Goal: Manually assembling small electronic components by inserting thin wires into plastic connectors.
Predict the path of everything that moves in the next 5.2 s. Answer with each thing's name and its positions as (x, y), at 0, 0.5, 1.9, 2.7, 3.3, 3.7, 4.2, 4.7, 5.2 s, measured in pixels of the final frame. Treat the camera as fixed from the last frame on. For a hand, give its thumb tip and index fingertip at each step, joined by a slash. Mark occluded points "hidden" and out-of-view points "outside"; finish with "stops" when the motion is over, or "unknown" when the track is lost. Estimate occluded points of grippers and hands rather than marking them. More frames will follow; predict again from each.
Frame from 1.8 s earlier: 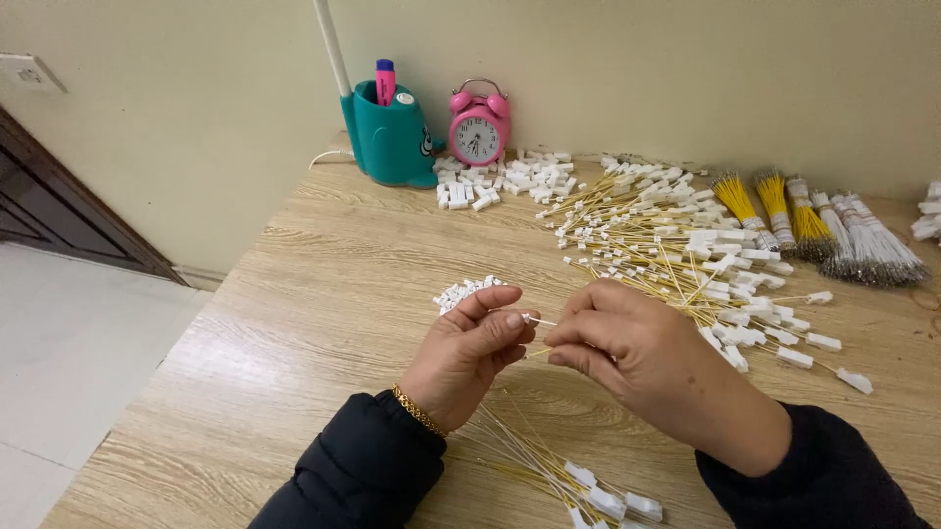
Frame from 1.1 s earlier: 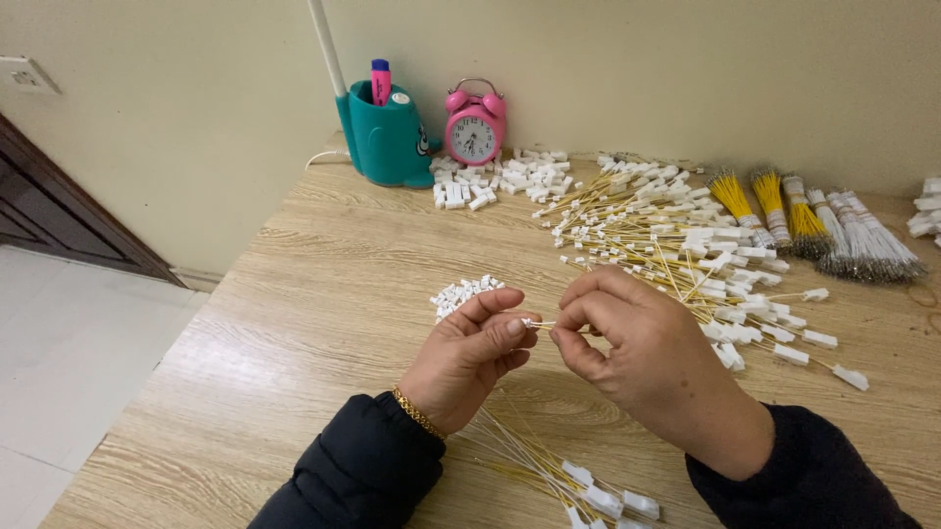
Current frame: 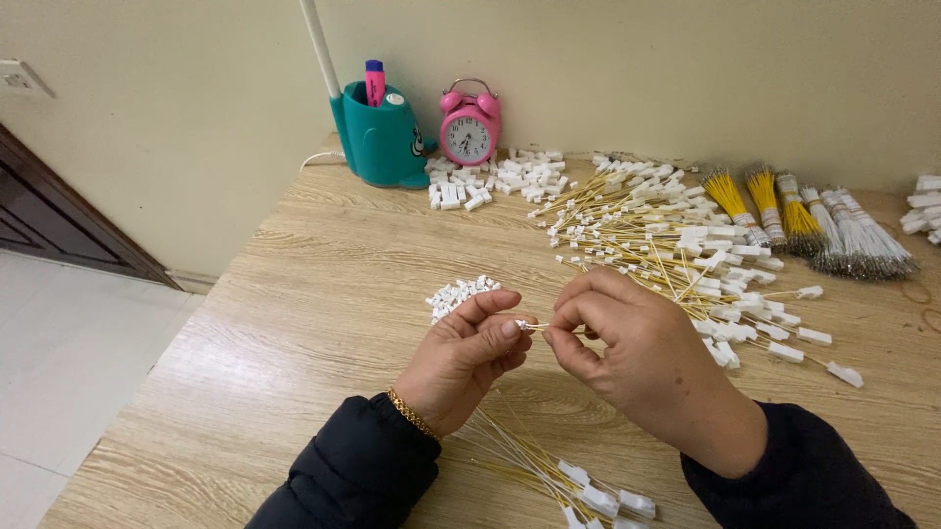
yellow and white wire pair with white plug: (573, 331) (573, 328) (566, 327) (585, 314) (567, 323) stops
right hand: (554, 328)/(565, 339) (551, 326)/(559, 334) (547, 322)/(560, 331) (554, 351)/(556, 359) (544, 329)/(554, 332) (544, 326)/(556, 333) (544, 328)/(552, 332) (541, 330)/(551, 337) (535, 328)/(544, 329)

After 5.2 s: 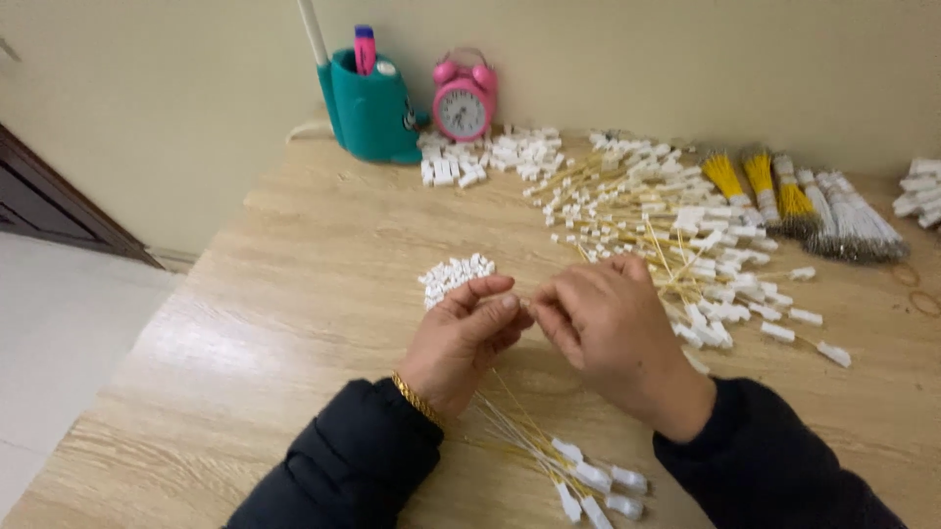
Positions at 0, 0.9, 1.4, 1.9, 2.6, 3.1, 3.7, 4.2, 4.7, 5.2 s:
yellow and white wire pair with white plug: (559, 304) (596, 281) stops
small white connector: (522, 304) (528, 263) stops
yellow and white wire pair with white plug: hidden (538, 424) (574, 320) (567, 291) (558, 293) (556, 287) (585, 319) (587, 317) (605, 304) (604, 310)
left hand: (514, 301)/(510, 285) (569, 417)/(590, 378) (524, 384)/(536, 329) (489, 298)/(497, 285) (478, 289)/(493, 277) (473, 279)/(475, 263) (514, 309)/(517, 289) (496, 299)/(496, 284) (467, 287)/(471, 278) (491, 266)/(489, 266)
right hand: (532, 308)/(541, 309) (591, 465)/(614, 445) (645, 332)/(653, 331) (642, 313)/(650, 300) (635, 320)/(645, 306) (637, 318)/(643, 306) (533, 314)/(527, 316) (542, 306)/(542, 318) (567, 299)/(567, 308) (567, 301)/(569, 310)

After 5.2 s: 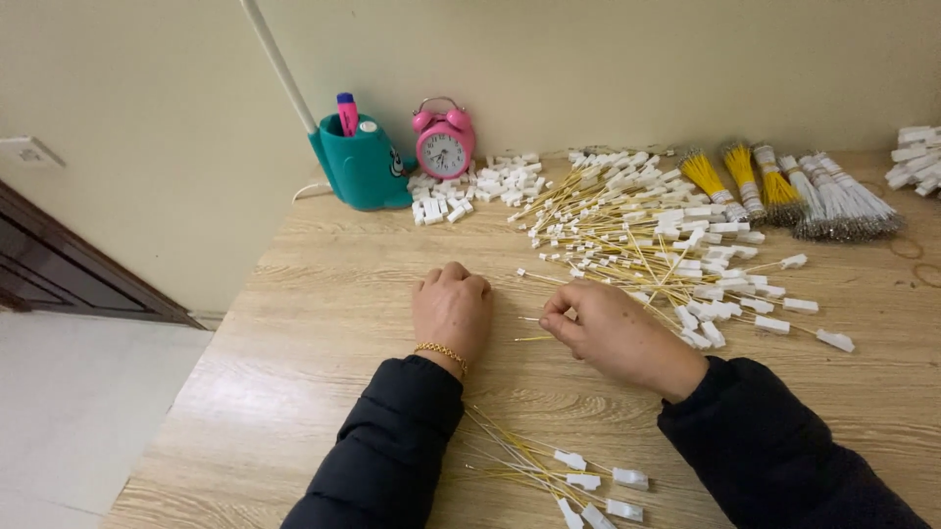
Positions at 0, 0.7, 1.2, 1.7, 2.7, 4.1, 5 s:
yellow and white wire pair with white plug: (588, 323) (575, 323) (575, 329) (577, 334) (559, 334) (559, 324) (556, 326)
left hand: (486, 293)/(486, 292) (497, 328)/(503, 315) (502, 336)/(513, 319) (509, 340)/(516, 326) (508, 328)/(510, 324) (499, 331)/(503, 324) (500, 331)/(505, 323)
right hand: (551, 320)/(556, 328) (544, 331)/(541, 335) (542, 330)/(546, 340) (542, 332)/(542, 334) (523, 333)/(521, 342) (535, 331)/(540, 334) (527, 332)/(538, 342)

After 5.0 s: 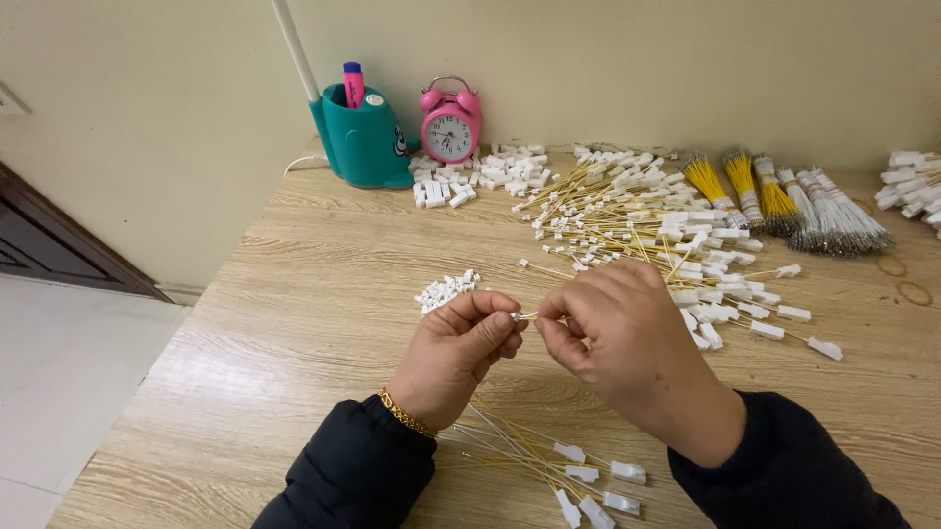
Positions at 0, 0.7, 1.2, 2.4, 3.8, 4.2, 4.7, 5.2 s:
yellow and white wire pair with white plug: (568, 317) (590, 316) (613, 334) stops
small white connector: (516, 316) (536, 303) (556, 307) stops
yellow and white wire pair with white plug: hidden hidden (520, 427) (599, 398) (603, 336) (596, 348) (597, 348) (595, 359)
left hand: (508, 319)/(513, 311) (500, 315)/(503, 296) (464, 290)/(468, 268) (573, 442)/(570, 429) (517, 372)/(520, 318) (515, 353)/(523, 329) (515, 349)/(517, 334) (531, 355)/(532, 335)
right hand: (541, 320)/(552, 331) (559, 303)/(560, 305) (558, 475)/(570, 439) (650, 403)/(659, 396) (692, 352)/(699, 348) (681, 364)/(691, 359) (673, 365)/(678, 351) (543, 355)/(551, 374)

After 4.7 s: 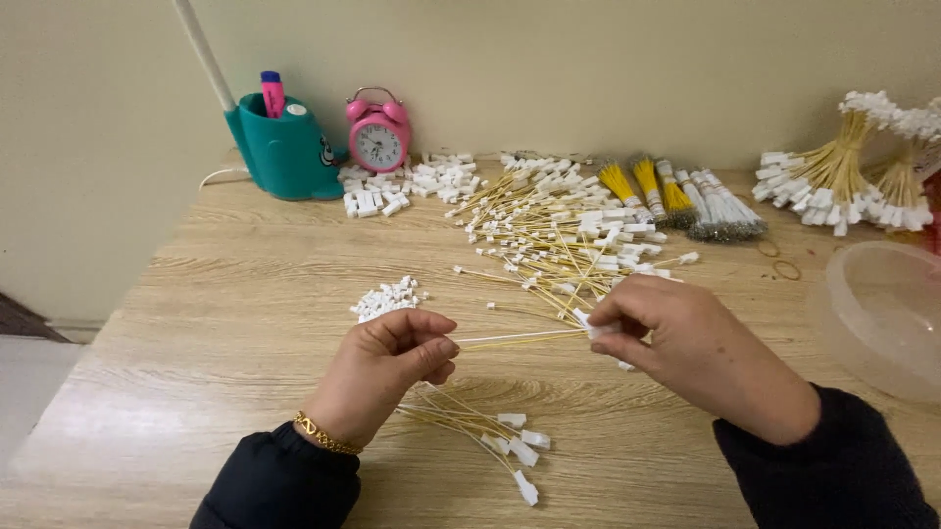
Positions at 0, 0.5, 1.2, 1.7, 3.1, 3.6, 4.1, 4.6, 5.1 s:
left hand: (450, 347)/(452, 332) (467, 351)/(466, 331) (422, 295)/(424, 284) (454, 283)/(454, 277) (470, 334)/(478, 325) (472, 336)/(478, 330) (471, 330)/(477, 328) stops
right hand: (594, 346)/(597, 333) (478, 350)/(487, 367) (492, 338)/(492, 346) (507, 320)/(501, 325) (511, 331)/(510, 335) (509, 334)/(513, 339) (502, 333)/(504, 334) (496, 348)/(483, 340) (503, 342)/(511, 344)

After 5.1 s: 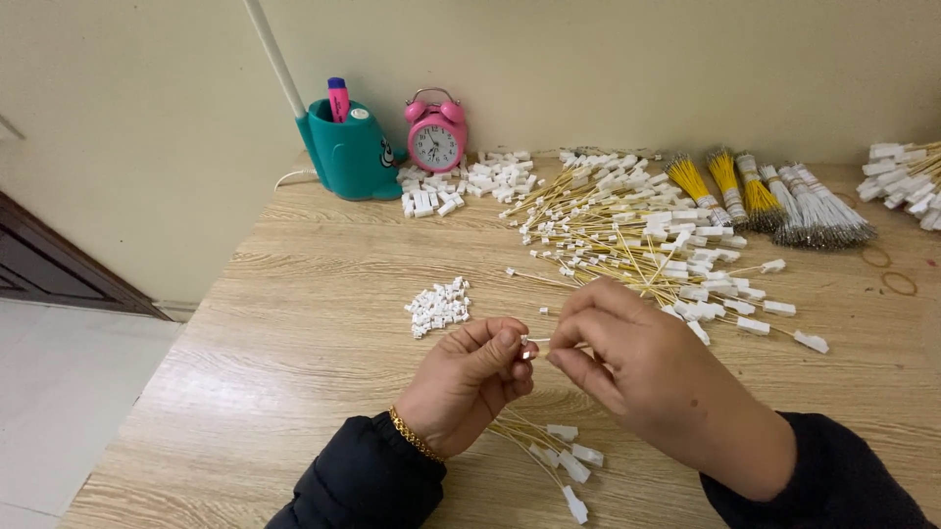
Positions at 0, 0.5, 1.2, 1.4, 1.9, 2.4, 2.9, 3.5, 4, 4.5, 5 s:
yellow and white wire pair with white plug: (579, 347) (578, 343) (570, 348) (570, 348) (605, 331) stops
left hand: (515, 336)/(522, 337) (516, 336)/(520, 339) (517, 337)/(523, 332) (519, 338)/(523, 334) (509, 328)/(508, 314) stops
right hand: (554, 356)/(562, 359) (556, 344)/(566, 347) (550, 345)/(558, 353) (551, 342)/(558, 346) (536, 360)/(543, 358) (552, 336)/(558, 347) (553, 336)/(563, 352) (551, 340)/(564, 354) (582, 338)/(574, 364) (548, 340)/(566, 354) (564, 333)/(573, 361)

